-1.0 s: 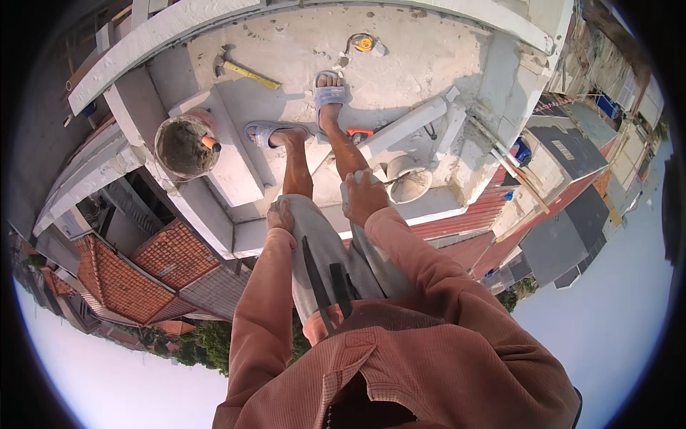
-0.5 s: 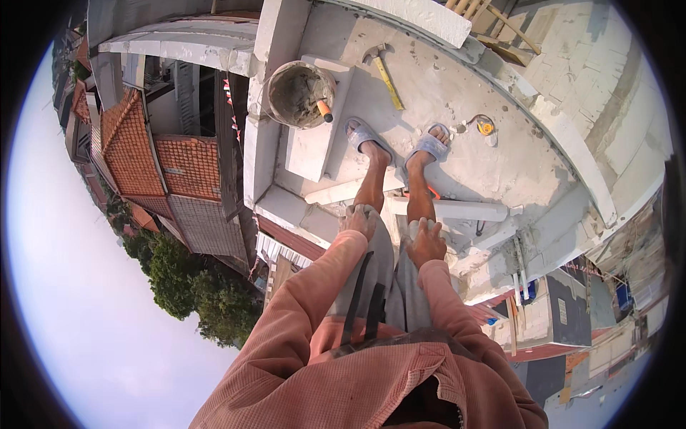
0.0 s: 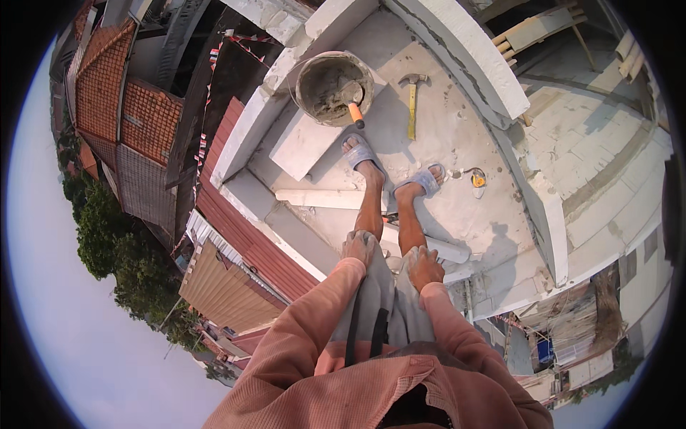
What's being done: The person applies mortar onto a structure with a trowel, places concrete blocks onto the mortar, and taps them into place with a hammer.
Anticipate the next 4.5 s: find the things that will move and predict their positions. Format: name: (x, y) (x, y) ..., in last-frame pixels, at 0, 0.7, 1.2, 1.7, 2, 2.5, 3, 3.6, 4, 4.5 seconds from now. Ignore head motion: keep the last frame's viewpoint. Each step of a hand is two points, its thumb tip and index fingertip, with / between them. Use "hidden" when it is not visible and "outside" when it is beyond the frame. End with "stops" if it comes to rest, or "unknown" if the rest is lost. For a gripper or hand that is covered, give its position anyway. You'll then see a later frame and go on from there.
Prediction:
mortar bucket with orange-handled trowel: (333, 89) (333, 89) (339, 85) (321, 88) (367, 123) (443, 164) (455, 168) stops
large white concrete block: (316, 129) (316, 129) (316, 129) (316, 129) (316, 129) (316, 129) (337, 116) (344, 115) (345, 117) (344, 123)
left hand: (372, 238)/(364, 232) (352, 223)/(350, 222) (346, 222)/(343, 220) (344, 221)/(341, 216) (331, 213)/(319, 207) (327, 168)/(314, 160) (316, 107)/(298, 103) (325, 108)/(303, 109) (331, 128)/(307, 117) (335, 148)/(313, 128)
right hand: (410, 256)/(423, 249) (397, 221)/(409, 213) (292, 97)/(305, 87) (342, 77)/(342, 93) (415, 133)/(406, 155) (471, 177)/(462, 183) (481, 192)/(473, 196) (464, 215)/(472, 214) (358, 242)/(367, 227) (359, 242)/(367, 230)

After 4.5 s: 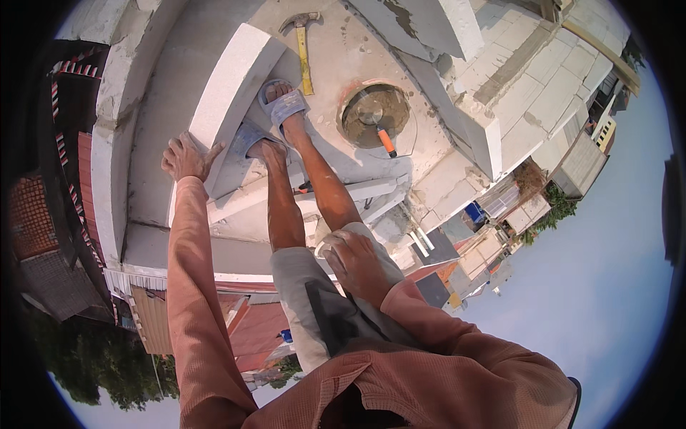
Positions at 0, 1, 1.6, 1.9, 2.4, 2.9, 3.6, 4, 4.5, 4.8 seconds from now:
large white concrete block: (223, 107) (183, 104) (107, 8) (108, 1) outside outside outside outside outside outside
left hand: (225, 146)/(186, 133) (183, 204)/(136, 182) unknown
right hand: (331, 258)/(331, 240) (315, 224)/(318, 208) (279, 233)/(286, 220) (270, 239)/(278, 225) (269, 241)/(276, 227) (263, 241)/(271, 228) (257, 242)/(265, 229) (257, 241)/(264, 230) (252, 240)/(259, 230) (247, 239)/(254, 230)

